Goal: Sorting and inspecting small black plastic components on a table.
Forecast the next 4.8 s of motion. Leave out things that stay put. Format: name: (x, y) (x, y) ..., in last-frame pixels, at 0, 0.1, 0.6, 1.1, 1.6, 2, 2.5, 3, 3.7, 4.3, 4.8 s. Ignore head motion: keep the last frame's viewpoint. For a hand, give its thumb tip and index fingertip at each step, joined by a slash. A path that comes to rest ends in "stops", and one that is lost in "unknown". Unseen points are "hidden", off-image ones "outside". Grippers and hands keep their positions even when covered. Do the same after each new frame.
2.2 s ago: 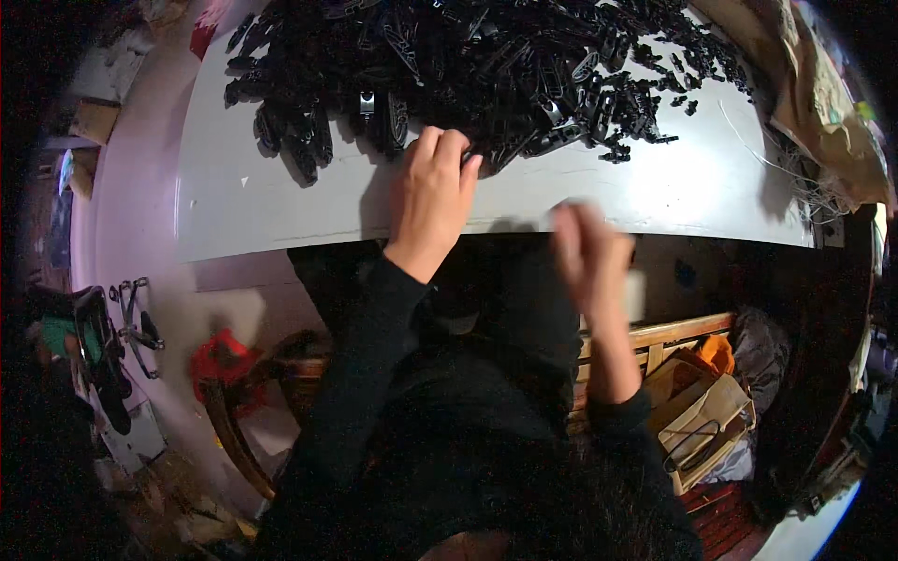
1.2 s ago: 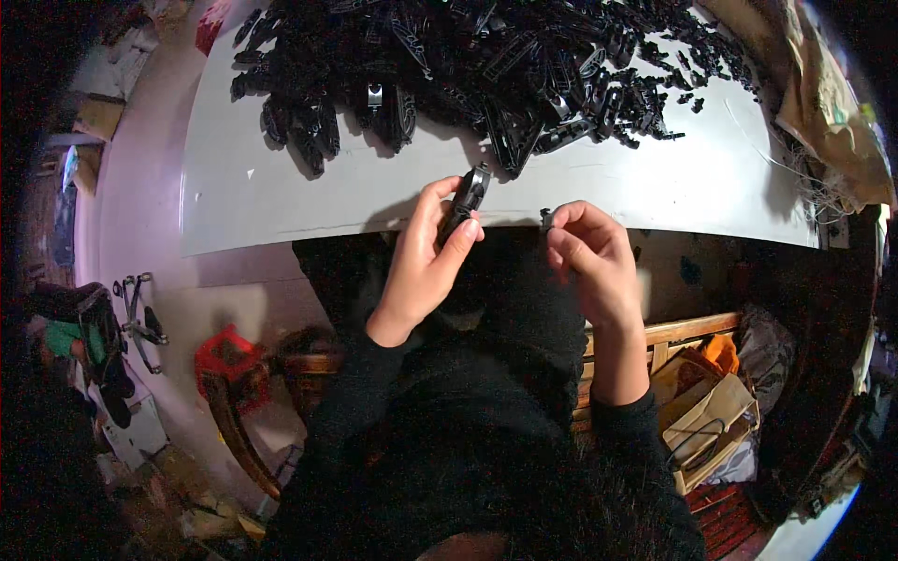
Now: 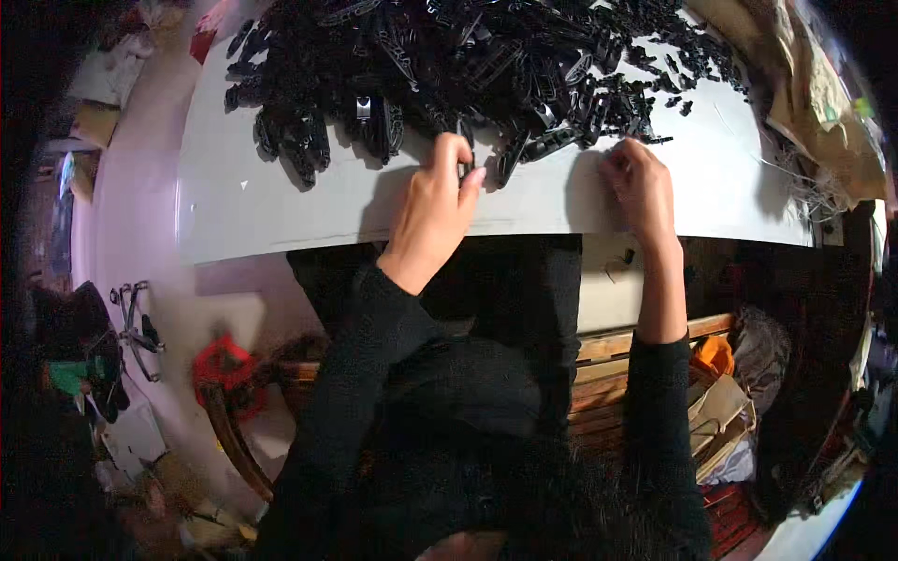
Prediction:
oblong black plastic clip: (464, 147) (455, 159) (480, 198) (514, 233) hidden hidden hidden hidden hidden hidden hidden
oblong black plastic clip: (511, 154) (511, 154) (511, 154) (511, 154) (511, 154) (491, 160) (480, 205) (490, 197) (503, 213) (497, 224) (485, 229)
small black plastic insert: hidden (603, 165) (522, 237) hidden hidden hidden hidden hidden hidden hidden hidden
small black plastic insert: hidden hidden hidden hidden hidden hidden hidden (578, 186) hidden hidden (493, 242)
left hand: (471, 169)/(469, 137) (460, 181)/(454, 144) (469, 222)/(481, 185) (497, 262)/(495, 202) (498, 241)/(510, 206) (476, 185)/(473, 167) (456, 208)/(489, 199) (482, 215)/(496, 201) (498, 241)/(487, 187) (489, 256)/(484, 199) (484, 260)/(474, 202)
right hand: (613, 162)/(618, 154) (601, 173)/(607, 172) (526, 240)/(529, 239) (513, 232)/(521, 227) (614, 167)/(610, 170) (635, 125)/(646, 120) (635, 117)/(644, 114) (585, 188)/(582, 190) (511, 230)/(513, 231) (499, 240)/(507, 222) (491, 250)/(496, 252)

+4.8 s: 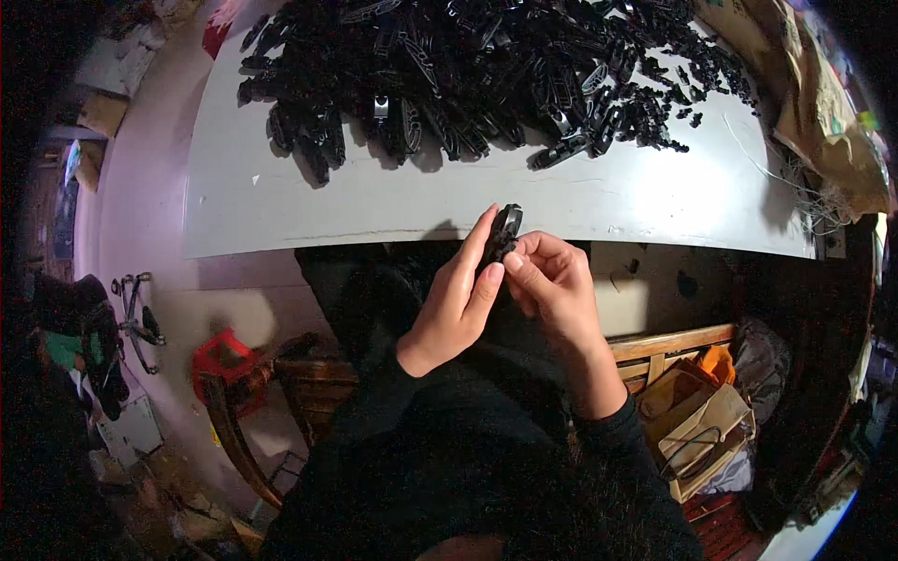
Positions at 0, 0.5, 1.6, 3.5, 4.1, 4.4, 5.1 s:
oblong black plastic clip: (502, 234) (493, 269) hidden hidden hidden hidden hidden
oblong black plastic clip: (558, 153) (558, 153) (561, 205) hidden hidden hidden hidden
oblong black plastic clip: hidden hidden hidden (462, 172) (517, 198) (534, 234) hidden
left hand: (498, 266)/(490, 207) (471, 298)/(481, 245) (555, 226)/(550, 192) (468, 186)/(460, 152) (514, 231)/(501, 174) (511, 260)/(524, 204) (490, 176)/(510, 152)
right hand: (506, 256)/(510, 258) (480, 276)/(491, 270) (641, 217)/(639, 222) (673, 140)/(676, 143) (522, 227)/(522, 226) (520, 249)/(528, 248) (659, 158)/(664, 150)

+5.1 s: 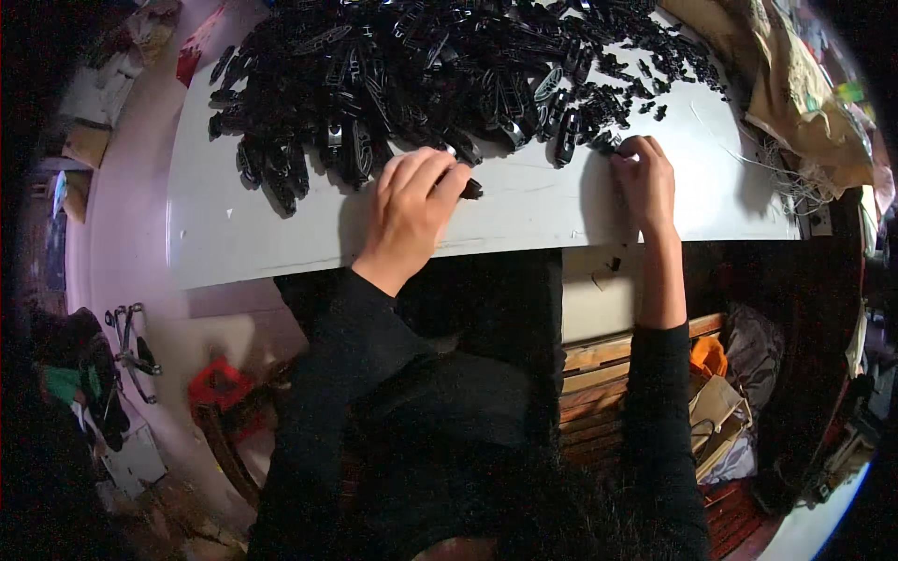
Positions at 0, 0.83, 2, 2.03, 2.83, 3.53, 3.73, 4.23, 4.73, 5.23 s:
oblong black plastic clip: (467, 187) (482, 220) (475, 207) (475, 207) (491, 242) (453, 324) hidden hidden hidden hidden
oblong black plastic clip: hidden hidden (431, 147) (431, 147) (431, 147) (443, 153) (441, 170) (465, 217) (487, 221) (514, 255)
small black plastic insert: hidden (615, 154) (508, 221) (502, 227) hidden hidden hidden hidden hidden hidden
small black plastic insert: hidden hidden (552, 190) (552, 190) (552, 190) (552, 190) (552, 190) (540, 215) hidden hidden
left hand: (447, 192)/(463, 167) (489, 238)/(489, 209) (479, 229)/(479, 196) (481, 229)/(478, 192) (485, 276)/(486, 223) (424, 172)/(440, 138) (428, 173)/(437, 150) (481, 230)/(474, 196) (480, 244)/(481, 202) (501, 281)/(505, 223)
right hand: (624, 155)/(628, 146) (613, 157)/(617, 164) (508, 232)/(510, 230) (503, 234)/(506, 232) (491, 253)/(499, 247) (436, 328)/(451, 313) (442, 326)/(457, 303) (543, 222)/(546, 221) (499, 273)/(499, 263) (500, 265)/(507, 262)

